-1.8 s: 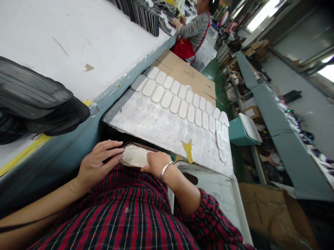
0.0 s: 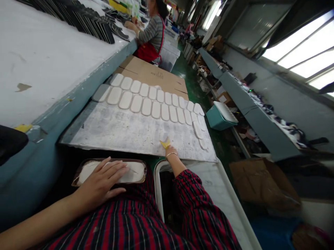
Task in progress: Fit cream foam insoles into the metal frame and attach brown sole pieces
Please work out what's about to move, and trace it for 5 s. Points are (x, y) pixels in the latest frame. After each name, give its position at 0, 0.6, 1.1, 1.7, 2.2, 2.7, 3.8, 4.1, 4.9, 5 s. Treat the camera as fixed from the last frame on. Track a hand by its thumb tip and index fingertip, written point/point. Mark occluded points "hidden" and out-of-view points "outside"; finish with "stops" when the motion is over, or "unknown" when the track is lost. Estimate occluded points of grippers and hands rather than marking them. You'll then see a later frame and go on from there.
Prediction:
yellow forked plastic scraper: (166, 144) (162, 159) (149, 168) (144, 171) (159, 177) (149, 170) (148, 161) (154, 179) (150, 179) (149, 177)
left hand: (122, 189)/(129, 170) (144, 163)/(145, 165) (136, 169)/(143, 149) (134, 170)/(142, 160) (136, 189)/(143, 178) (139, 188)/(142, 187) (137, 183)/(137, 175) (137, 191)/(142, 157) (137, 186)/(144, 155) (135, 184)/(144, 154)
right hand: (165, 151)/(168, 148) (166, 164)/(162, 164) (149, 158)/(153, 165) (143, 158)/(147, 166) (160, 168)/(164, 175) (152, 172)/(155, 165) (151, 164)/(154, 155) (153, 184)/(156, 177) (144, 182)/(147, 178) (142, 180)/(146, 177)

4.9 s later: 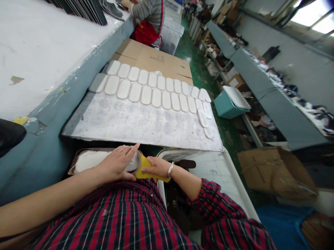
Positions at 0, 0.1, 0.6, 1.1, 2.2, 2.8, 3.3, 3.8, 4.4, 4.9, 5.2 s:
yellow forked plastic scraper: (146, 167) (145, 165) (148, 169) (137, 171) (145, 140) (89, 170) (76, 168) (73, 178) (88, 190) (64, 197) (62, 197)
brown oval frame with cream foam insert: (106, 162) (106, 161) (109, 159) (107, 161) (109, 164) (104, 162) (97, 163) (98, 165) (105, 164) (94, 165) (101, 165)
left hand: (134, 174)/(140, 144) (133, 172)/(140, 143) (130, 172)/(134, 148) (118, 172)/(134, 150) (111, 163)/(116, 142) (77, 165)/(63, 172) (74, 172)/(63, 184) (69, 165)/(62, 182) (46, 172)/(73, 154) (46, 145)/(87, 145) (63, 144)/(90, 143)
right hand: (140, 170)/(145, 167) (139, 168)/(144, 166) (150, 163)/(153, 167) (140, 164)/(145, 169) (138, 141)/(139, 138) (79, 177)/(95, 171) (75, 176)/(89, 180) (74, 189)/(96, 179) (87, 188)/(85, 191) (63, 187)/(61, 196) (54, 188)/(62, 198)

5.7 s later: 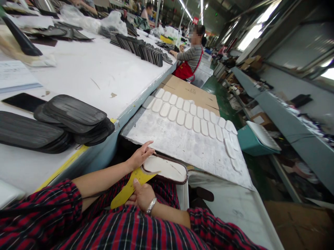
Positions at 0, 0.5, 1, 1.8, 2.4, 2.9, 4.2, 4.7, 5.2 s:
yellow forked plastic scraper: (131, 185) (140, 187) (179, 172) (152, 151) (157, 155) hidden (171, 125) (154, 131) (147, 139)
brown oval frame with cream foam insert: (165, 169) (167, 169) (161, 166) (162, 167) (164, 166) (164, 165) (163, 165) (157, 166) (158, 165)
left hand: (154, 150)/(154, 142) (158, 153)/(154, 143) (140, 157)/(143, 153) (137, 146)/(146, 148) (144, 150)/(149, 148) (147, 148)/(153, 150) (145, 153)/(153, 149) (143, 154)/(150, 150) (143, 152)/(149, 153)
right hand: (135, 180)/(130, 183) (140, 179)/(138, 184) (177, 171)/(177, 170) (148, 144)/(154, 145) (152, 150)/(158, 152) unknown

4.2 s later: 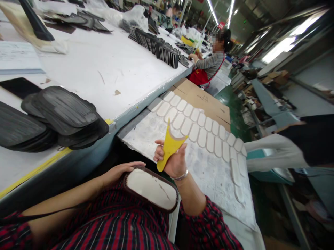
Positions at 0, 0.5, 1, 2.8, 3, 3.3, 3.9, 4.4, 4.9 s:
yellow forked plastic scraper: (170, 146) (149, 146) (138, 155) (145, 150) (147, 147) (153, 146) (133, 150) (196, 165) (199, 177)
brown oval frame with cream foam insert: (151, 189) (145, 188) (146, 188) hidden (148, 189) (148, 190) (149, 188) (147, 191) (151, 190)
right hand: (184, 144)/(160, 144) (143, 140)/(139, 148) (129, 151)/(130, 156) (137, 144)/(135, 152) (137, 144)/(136, 151) (144, 141)/(142, 148) (127, 149)/(129, 154) (186, 159)/(184, 163) (194, 176)/(197, 181)

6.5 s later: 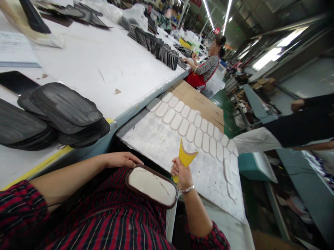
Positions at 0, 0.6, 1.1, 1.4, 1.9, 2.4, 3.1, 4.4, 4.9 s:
yellow forked plastic scraper: (185, 159) (186, 165) (192, 165) stops
right hand: (177, 157)/(174, 162) (180, 162)/(175, 166) (190, 167)/(191, 169) (188, 167)/(193, 167) (181, 166)/(181, 164) (183, 172)/(179, 172) (170, 174)/(166, 172) (161, 179)/(159, 174) (128, 180)/(129, 169)

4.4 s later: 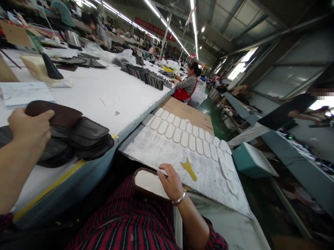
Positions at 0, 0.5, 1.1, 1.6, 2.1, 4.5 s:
brown oval leather sole piece: hidden hidden (135, 172) (154, 196) (157, 194) (143, 196)
right hand: (160, 172)/(159, 169) (134, 180)/(134, 172) (176, 161)/(157, 166) (172, 197)/(171, 190) (176, 183)/(172, 184) (179, 188)/(180, 195)

